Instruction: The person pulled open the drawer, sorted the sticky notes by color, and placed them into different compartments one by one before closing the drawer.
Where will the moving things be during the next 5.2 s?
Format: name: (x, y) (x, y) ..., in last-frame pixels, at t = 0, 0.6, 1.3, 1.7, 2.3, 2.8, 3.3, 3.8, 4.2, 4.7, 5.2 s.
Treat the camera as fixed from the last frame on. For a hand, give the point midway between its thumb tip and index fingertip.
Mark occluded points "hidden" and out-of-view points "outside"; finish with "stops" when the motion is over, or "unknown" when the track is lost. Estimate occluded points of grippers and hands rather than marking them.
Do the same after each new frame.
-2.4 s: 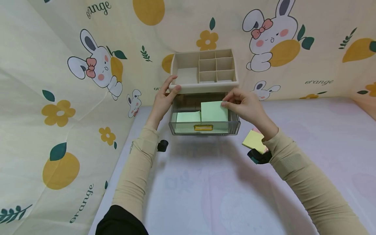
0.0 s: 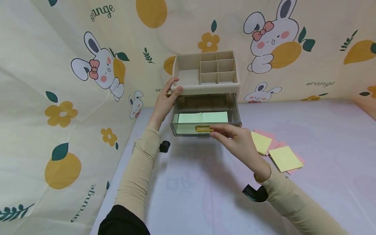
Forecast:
translucent drawer with yellow handle: (206, 121) (206, 117) (205, 107) (206, 104) stops
translucent drawer with yellow handle: hidden hidden (204, 117) (204, 117) (204, 117) (204, 117) (205, 116) (205, 117) (205, 119) (206, 124) (206, 130)
right hand: (215, 132) (214, 126) (212, 109) (211, 103) (211, 99) (215, 110) (213, 116) (213, 116) (213, 120) (214, 129) (215, 141)

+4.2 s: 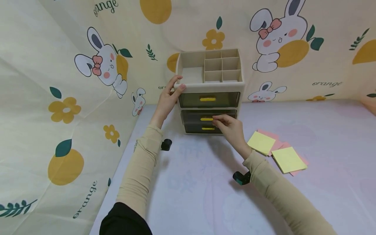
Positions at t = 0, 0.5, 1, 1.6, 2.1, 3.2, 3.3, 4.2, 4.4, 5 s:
translucent drawer with yellow handle: (209, 118) (209, 123) (209, 129) (209, 133) stops
right hand: (216, 119) (217, 129) (218, 141) (219, 147) (221, 148) (269, 122) (270, 124) (270, 140) (270, 141) (271, 135)

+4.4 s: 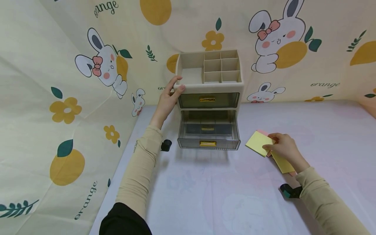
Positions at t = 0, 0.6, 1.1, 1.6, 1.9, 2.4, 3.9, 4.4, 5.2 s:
yellow sticky note pad: (259, 144) (260, 142) (264, 131) (264, 117) (248, 112) (214, 116) (194, 135) stops
right hand: (269, 141) (270, 136) (278, 127) (281, 113) (265, 107) (228, 107) (205, 126) (206, 122) (254, 116)

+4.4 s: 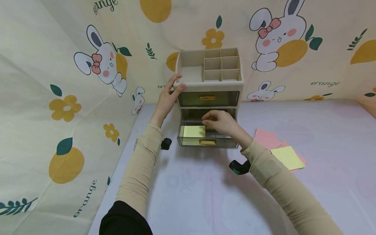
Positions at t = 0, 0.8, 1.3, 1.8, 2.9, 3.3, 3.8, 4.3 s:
yellow sticky note pad: (288, 158) (288, 158) (288, 158) (287, 158) (289, 159) (288, 155) (280, 140) (263, 122)
right hand: (206, 121) (254, 114) (282, 130) (288, 146) (297, 151) (294, 144) (294, 129) (281, 112)

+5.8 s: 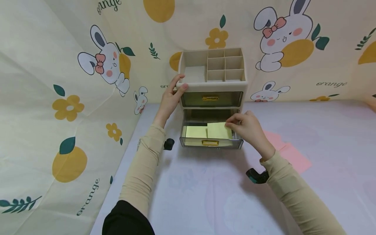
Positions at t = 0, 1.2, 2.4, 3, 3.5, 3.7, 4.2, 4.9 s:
translucent drawer with yellow handle: (211, 133) (211, 133) (211, 133) (211, 132) (212, 127) (211, 125) (211, 119) (211, 115)
right hand: (229, 124) (228, 128) (225, 146) (219, 146) (219, 135) (218, 132) (218, 120) (218, 114)

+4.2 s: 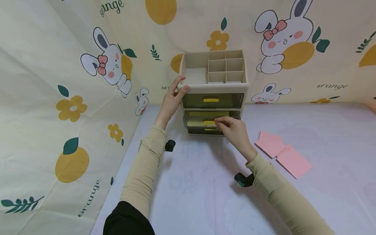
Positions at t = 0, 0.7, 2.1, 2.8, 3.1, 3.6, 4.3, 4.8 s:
translucent drawer with yellow handle: (210, 131) (210, 131) (211, 130) (211, 131) (211, 133) (210, 137) (211, 144) (210, 145)
right hand: (219, 122) (219, 115) (217, 129) (218, 131) (217, 136) (217, 144) (219, 156) (219, 159)

